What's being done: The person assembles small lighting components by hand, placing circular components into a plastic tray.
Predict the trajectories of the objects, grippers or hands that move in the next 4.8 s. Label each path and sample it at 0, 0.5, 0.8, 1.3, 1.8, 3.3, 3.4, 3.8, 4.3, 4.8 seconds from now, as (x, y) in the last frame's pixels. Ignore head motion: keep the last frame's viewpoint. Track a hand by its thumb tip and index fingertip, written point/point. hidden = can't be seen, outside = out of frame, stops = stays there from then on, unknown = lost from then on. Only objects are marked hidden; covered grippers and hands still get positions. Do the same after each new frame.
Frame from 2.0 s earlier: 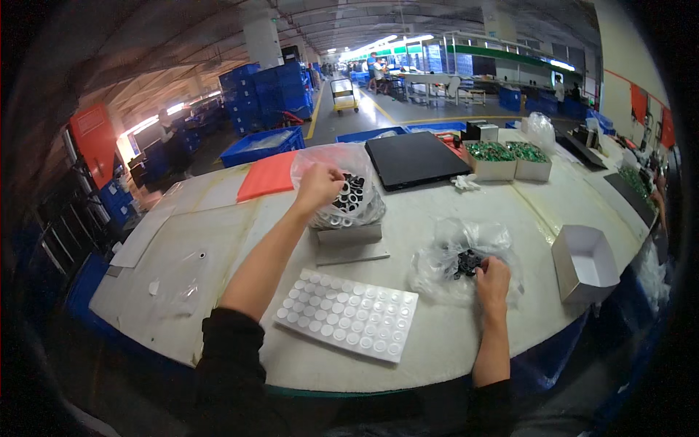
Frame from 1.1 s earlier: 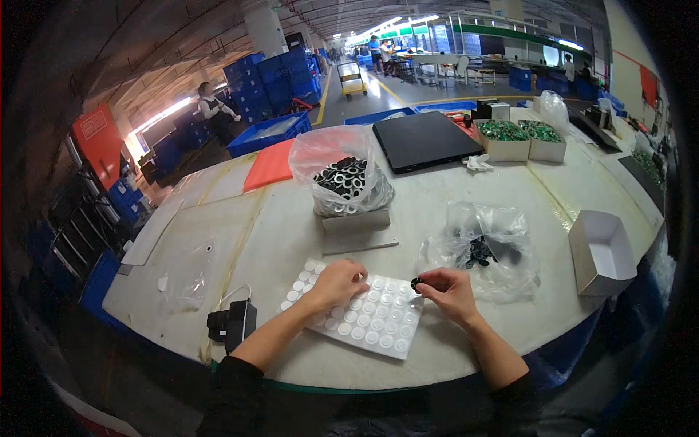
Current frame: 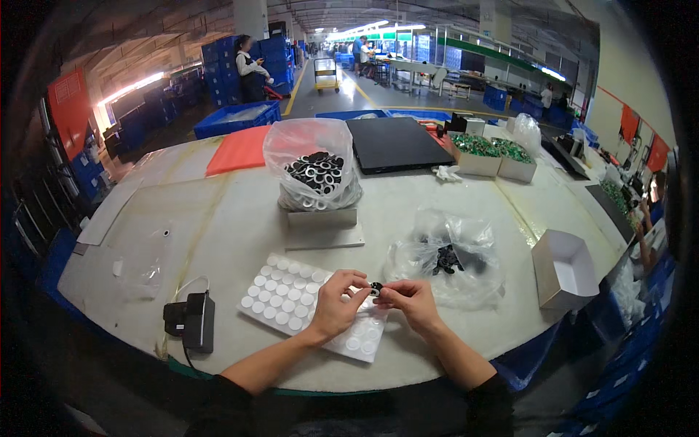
small black round cap: (376, 288) (373, 294) (374, 301) (375, 309) (382, 303) hidden hidden hidden hidden hidden
small black round cap: hidden hidden hidden hidden hidden (445, 260) (430, 257) (396, 286) (393, 288) (379, 292)
white adhesive ring: (372, 292) (373, 294) (374, 301) (375, 309) (382, 303) hidden hidden hidden hidden hidden
left hand: (366, 289)/(366, 284) (370, 293)/(365, 289) (370, 295)/(368, 292) (368, 305)/(377, 297) (375, 307)/(381, 299) (315, 152)/(313, 145) (309, 233)/(309, 228) (302, 330)/(299, 321) (299, 327)/(295, 325) (355, 291)/(354, 287)
right hand: (386, 290)/(380, 289) (378, 302)/(375, 293) (381, 303)/(376, 299) (381, 308)/(379, 311) (386, 302)/(387, 306) (447, 261)/(451, 256) (435, 264)/(436, 260) (399, 290)/(396, 282) (396, 291)/(393, 287) (385, 293)/(381, 290)

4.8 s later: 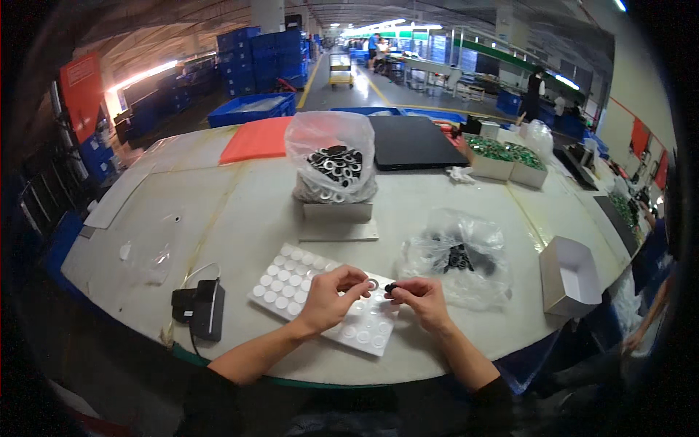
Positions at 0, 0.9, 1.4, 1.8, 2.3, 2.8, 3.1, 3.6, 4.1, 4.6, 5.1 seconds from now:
small black round cap: (390, 288) (389, 296) (390, 295) (388, 311) (385, 294) hidden hidden hidden hidden hidden hidden
small black round cap: hidden hidden hidden hidden hidden (427, 270) (430, 269) (412, 278) (406, 282) stops
white adhesive ring: (372, 284) (389, 296) (390, 295) (388, 311) (385, 294) hidden hidden hidden hidden hidden hidden
left hand: (368, 286)/(367, 282) (382, 296)/(384, 296) (383, 299)/(391, 290) (384, 310)/(391, 304) (380, 294)/(378, 289) (336, 162)/(335, 161) (326, 137)/(328, 134) (303, 299)/(299, 291) (308, 302)/(301, 299) (316, 306)/(306, 303) (316, 305)/(312, 301)
right hand: (397, 290)/(392, 286) (395, 299)/(392, 294) (395, 299)/(393, 298) (390, 307)/(395, 309) (459, 268)/(465, 261) (426, 274)/(432, 271) (431, 274)/(435, 271) (417, 282)/(421, 277) (411, 288)/(415, 282) stops

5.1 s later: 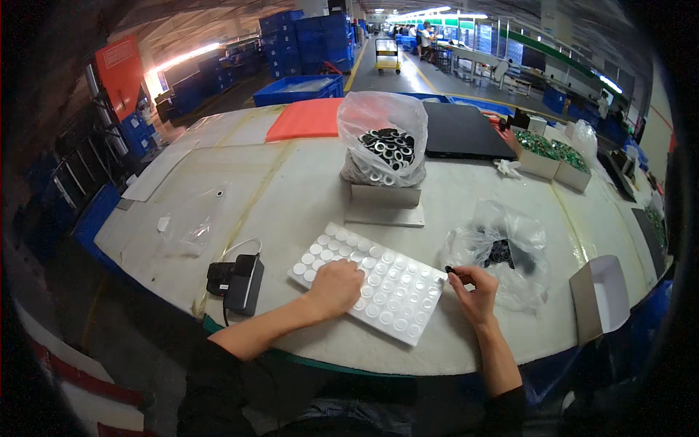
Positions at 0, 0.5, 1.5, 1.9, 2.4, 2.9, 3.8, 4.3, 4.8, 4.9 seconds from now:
small black round cap: (449, 270) (438, 264) (412, 275) (417, 277) (417, 286) (417, 296) (413, 273) (388, 133) hidden hidden
white adhesive ring: hidden (368, 257) (411, 275) (417, 277) (417, 286) (417, 296) (413, 273) hidden hidden hidden
left hand: (357, 288)/(354, 283) (371, 258)/(370, 259) (409, 272)/(407, 271) (410, 278)/(413, 274) (411, 286)/(417, 278) (410, 293)/(419, 287) (414, 283)/(421, 264) (381, 137)/(386, 133) (378, 240)/(376, 233) (370, 277)/(365, 266)
right hand: (453, 277)/(456, 272) (442, 269)/(443, 264) (416, 282)/(413, 277) (424, 280)/(420, 277) (421, 286)/(421, 288) (417, 293)/(424, 296) (498, 264)/(504, 261) (492, 263)/(498, 259) (482, 264)/(487, 259) (472, 268)/(475, 263)

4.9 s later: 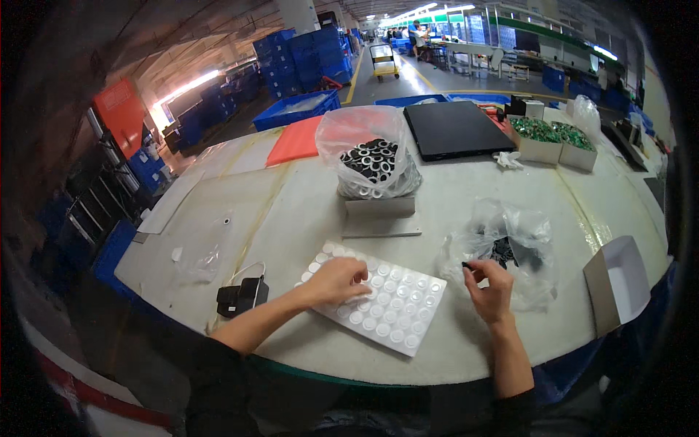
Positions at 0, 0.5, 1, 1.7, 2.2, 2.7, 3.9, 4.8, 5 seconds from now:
small black round cap: (466, 265) (445, 260) (410, 273) (405, 280) (404, 283) (406, 293) (393, 286) hidden hidden
white adhesive ring: hidden hidden (386, 272) (404, 282) (404, 283) (406, 293) (393, 286) hidden hidden
left hand: (367, 289)/(362, 279) (363, 296)/(362, 293) (379, 272)/(383, 270) (397, 281)/(400, 276) (397, 283)/(399, 279) (397, 288)/(400, 285) (395, 288)/(397, 281) (370, 132)/(365, 127) (383, 175)/(381, 170)
right hand: (469, 271)/(472, 265) (448, 264)/(449, 260) (418, 275)/(414, 274) (414, 284)/(411, 283) (411, 289)/(408, 283) (413, 294)/(412, 294) (486, 250)/(490, 257) (476, 268)/(479, 267) (480, 268)/(483, 266)

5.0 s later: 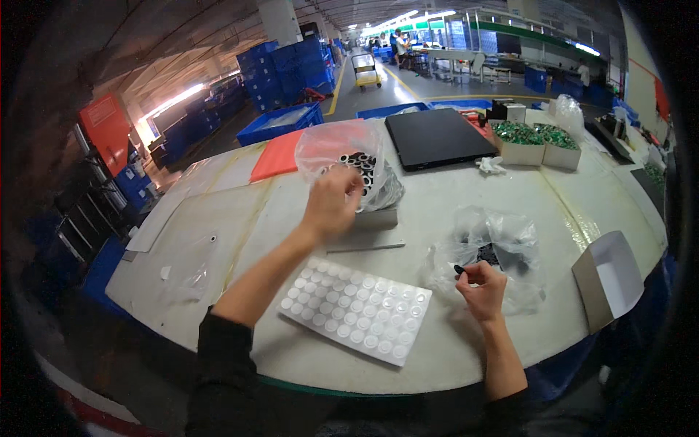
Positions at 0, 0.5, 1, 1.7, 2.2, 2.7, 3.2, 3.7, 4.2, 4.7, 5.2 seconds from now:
small black round cap: (459, 269) (438, 279) (396, 281) (388, 289) (392, 301) (390, 296) (383, 298) (382, 278) hidden hidden hidden
small black round cap: hidden hidden hidden hidden hidden hidden hidden hidden (477, 259) (444, 277) (417, 271)
white adhesive ring: hidden hidden (351, 285) (386, 291) (392, 301) (390, 296) (383, 298) (382, 278) hidden hidden hidden
left hand: (360, 190)/(358, 184) (351, 295)/(348, 292) (345, 287)/(348, 287) (381, 291)/(382, 285) (384, 299)/(385, 297) (386, 302)/(393, 288) (377, 300)/(385, 282) (378, 281)/(380, 271) (340, 143)/(339, 142) (359, 282)/(356, 273) (344, 267)/(346, 269)
right hand: (463, 275)/(466, 273) (442, 283)/(439, 274) (400, 284)/(399, 282) (394, 296)/(391, 290) (397, 299)/(395, 301) (399, 296)/(397, 299) (441, 266)/(449, 275) (508, 266)/(510, 259) (476, 264)/(479, 257) (443, 281)/(446, 275) (424, 274)/(422, 267)

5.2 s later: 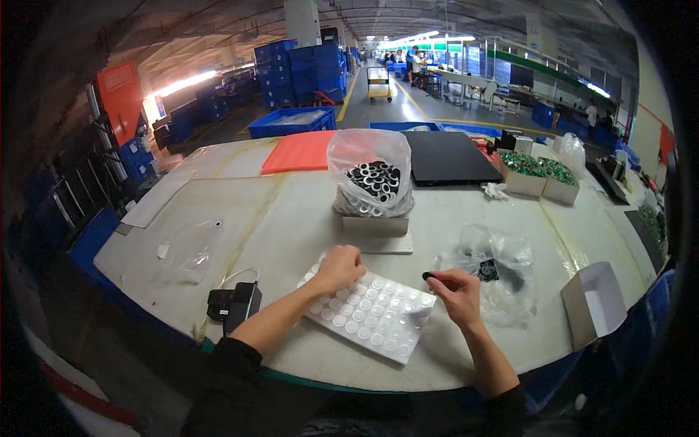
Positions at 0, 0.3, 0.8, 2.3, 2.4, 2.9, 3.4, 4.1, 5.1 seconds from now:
small black round cap: (427, 276) (400, 290) (398, 298) (402, 301) (406, 309) (393, 305) (391, 295) hidden hidden
small black round cap: hidden hidden hidden hidden hidden hidden hidden (438, 271) (422, 285)
white adhesive ring: hidden (378, 273) (397, 299) (402, 301) (406, 309) (393, 305) (391, 295) hidden hidden
left hand: (356, 266)/(357, 268) (373, 273)/(375, 270) (394, 297)/(395, 293) (399, 306)/(403, 293) (399, 311)/(407, 295) (389, 306)/(401, 297) (383, 295)/(385, 286) (371, 151)/(372, 143) (316, 324)/(321, 319)
right hand: (433, 279)/(432, 273) (407, 292)/(403, 291) (408, 298)/(401, 298) (409, 300)/(405, 303) (410, 305)/(410, 313) (520, 274)/(523, 269) (497, 269)/(500, 266) (438, 277)/(440, 269) (425, 289)/(425, 284)

